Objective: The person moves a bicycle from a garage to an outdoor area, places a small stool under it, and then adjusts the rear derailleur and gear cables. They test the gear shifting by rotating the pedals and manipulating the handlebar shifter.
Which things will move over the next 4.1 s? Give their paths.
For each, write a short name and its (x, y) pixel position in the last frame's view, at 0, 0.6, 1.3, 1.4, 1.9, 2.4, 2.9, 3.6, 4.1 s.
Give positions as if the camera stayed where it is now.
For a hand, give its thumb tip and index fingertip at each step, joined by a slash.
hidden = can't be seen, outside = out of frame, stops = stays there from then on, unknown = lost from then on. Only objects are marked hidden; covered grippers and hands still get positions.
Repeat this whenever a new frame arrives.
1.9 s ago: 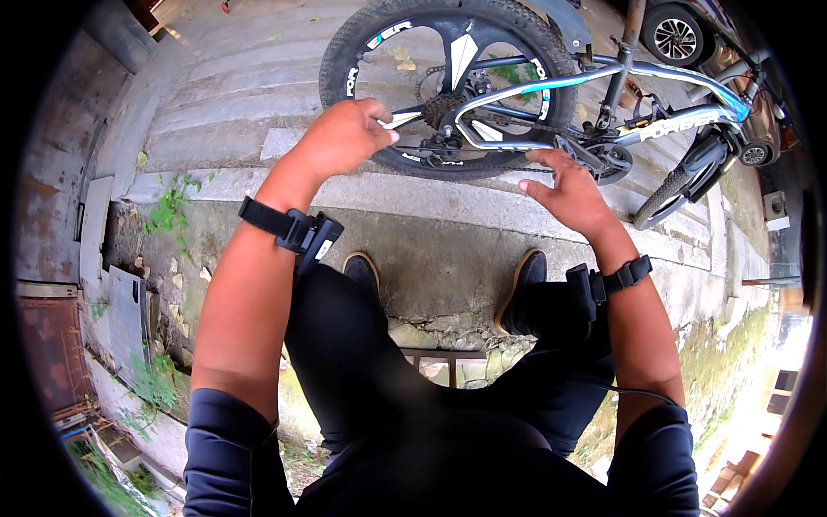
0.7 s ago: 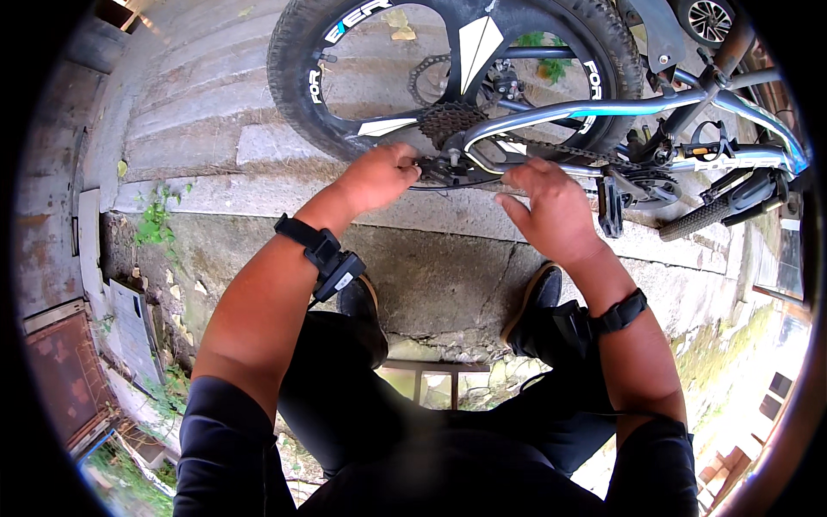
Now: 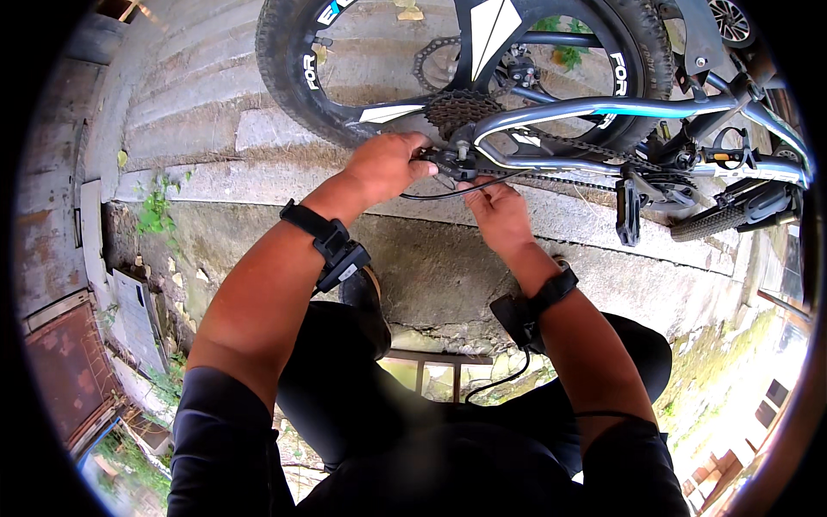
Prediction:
left hand: (431, 172)/(424, 151) (439, 176)/(426, 150) (437, 176)/(425, 151) (438, 177)/(425, 152) (440, 177)/(425, 152) (438, 177)/(425, 151) (444, 178)/(431, 149) (448, 181)/(427, 155) (455, 184)/(425, 158)
right hand: (460, 190)/(466, 189) (458, 188)/(456, 182) (457, 184)/(455, 180) (458, 181)/(455, 178) (464, 176)/(458, 175) (462, 178)/(459, 174) (462, 174)/(453, 177) (466, 173)/(459, 179) (480, 165)/(467, 176)

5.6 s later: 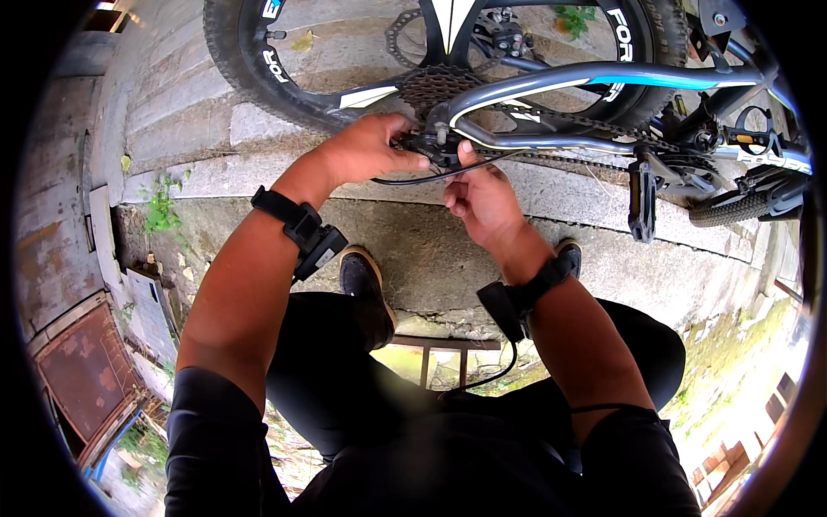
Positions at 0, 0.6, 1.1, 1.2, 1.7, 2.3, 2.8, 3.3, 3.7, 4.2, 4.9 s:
left hand: (424, 165)/(414, 136) (412, 158)/(410, 139) (417, 155)/(410, 142) (418, 155)/(410, 142) (424, 154)/(413, 140) (429, 151)/(406, 140) (429, 148)/(405, 141) (431, 148)/(404, 142) stops
right hand: (464, 143)/(453, 170) (455, 151)/(434, 156) (467, 150)/(428, 156) (468, 150)/(429, 157) (467, 148)/(427, 158) (472, 142)/(426, 149) (476, 141)/(431, 147) stops

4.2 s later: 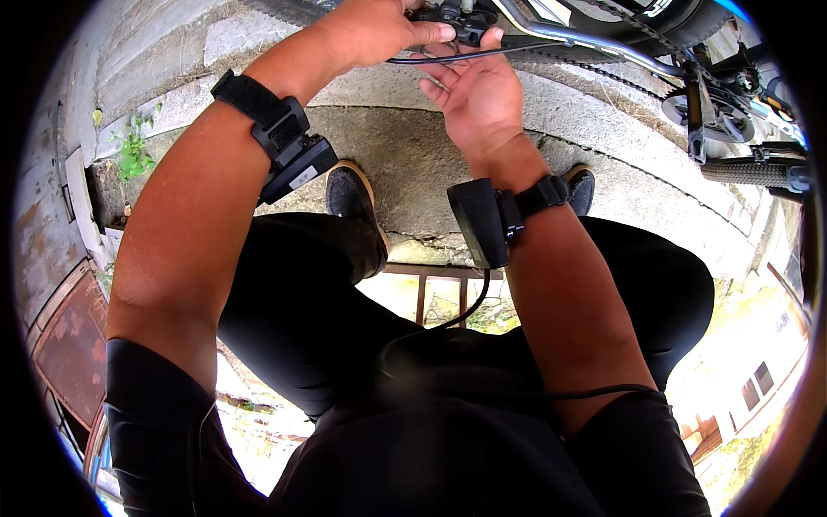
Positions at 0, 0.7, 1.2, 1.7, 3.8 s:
silver and blue mountain bike: (728, 62) (728, 62) (728, 62) (728, 62) (737, 46)
left hand: (444, 33)/(419, 27) (449, 37)/(423, 24) (422, 5)/(399, 14) (356, 18)/(361, 40) outside/(316, 3)
right hand: (496, 29)/(444, 36) (501, 28)/(443, 41) (488, 55)/(471, 76) unknown

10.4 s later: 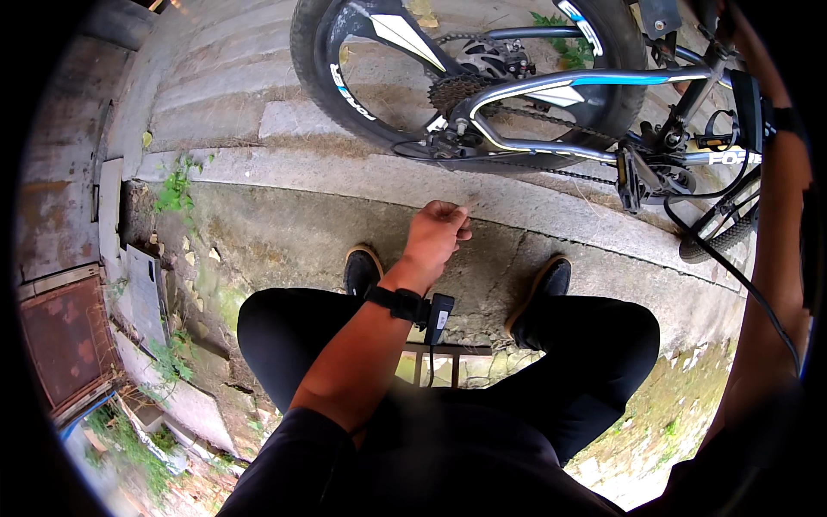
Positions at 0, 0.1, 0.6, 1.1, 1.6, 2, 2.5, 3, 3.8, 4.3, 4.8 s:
silver and blue mountain bike: hidden (693, 116) (685, 114) (685, 114) (685, 114) (685, 114) (685, 114) (685, 114) (652, 153) (644, 140) (644, 141)
left hand: (470, 209)/(467, 214) (468, 210)/(464, 215) (456, 216)/(453, 223) (451, 216)/(446, 224) (439, 243)/(436, 246) (484, 281)/(474, 275) (455, 300)/(444, 301) unknown

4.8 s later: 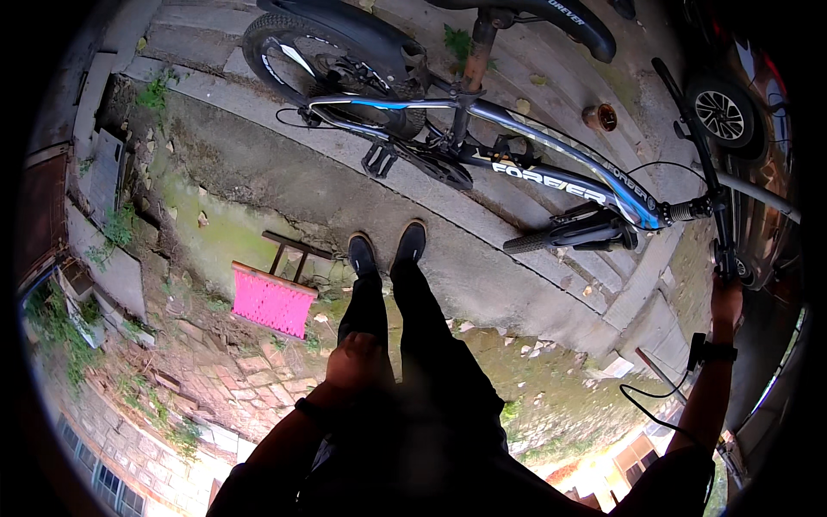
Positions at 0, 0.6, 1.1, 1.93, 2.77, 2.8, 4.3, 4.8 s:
silver and blue mountain bike: (472, 140) (468, 138) (465, 134) (451, 140) (445, 156) (445, 156) (441, 149) (441, 148)
left hand: (378, 349)/(372, 342) (376, 345)/(371, 338) (367, 342)/(363, 336) (565, 5)/outside (545, 7)/outside (542, 7)/outside (556, 2)/outside (556, 1)/outside
right hand: (716, 273)/(728, 269) (710, 268)/(726, 264) (711, 273)/(727, 267) (699, 267)/(714, 281) (700, 274)/(712, 284) (700, 274)/(711, 284) (704, 265)/(716, 269) (703, 264)/(718, 268)

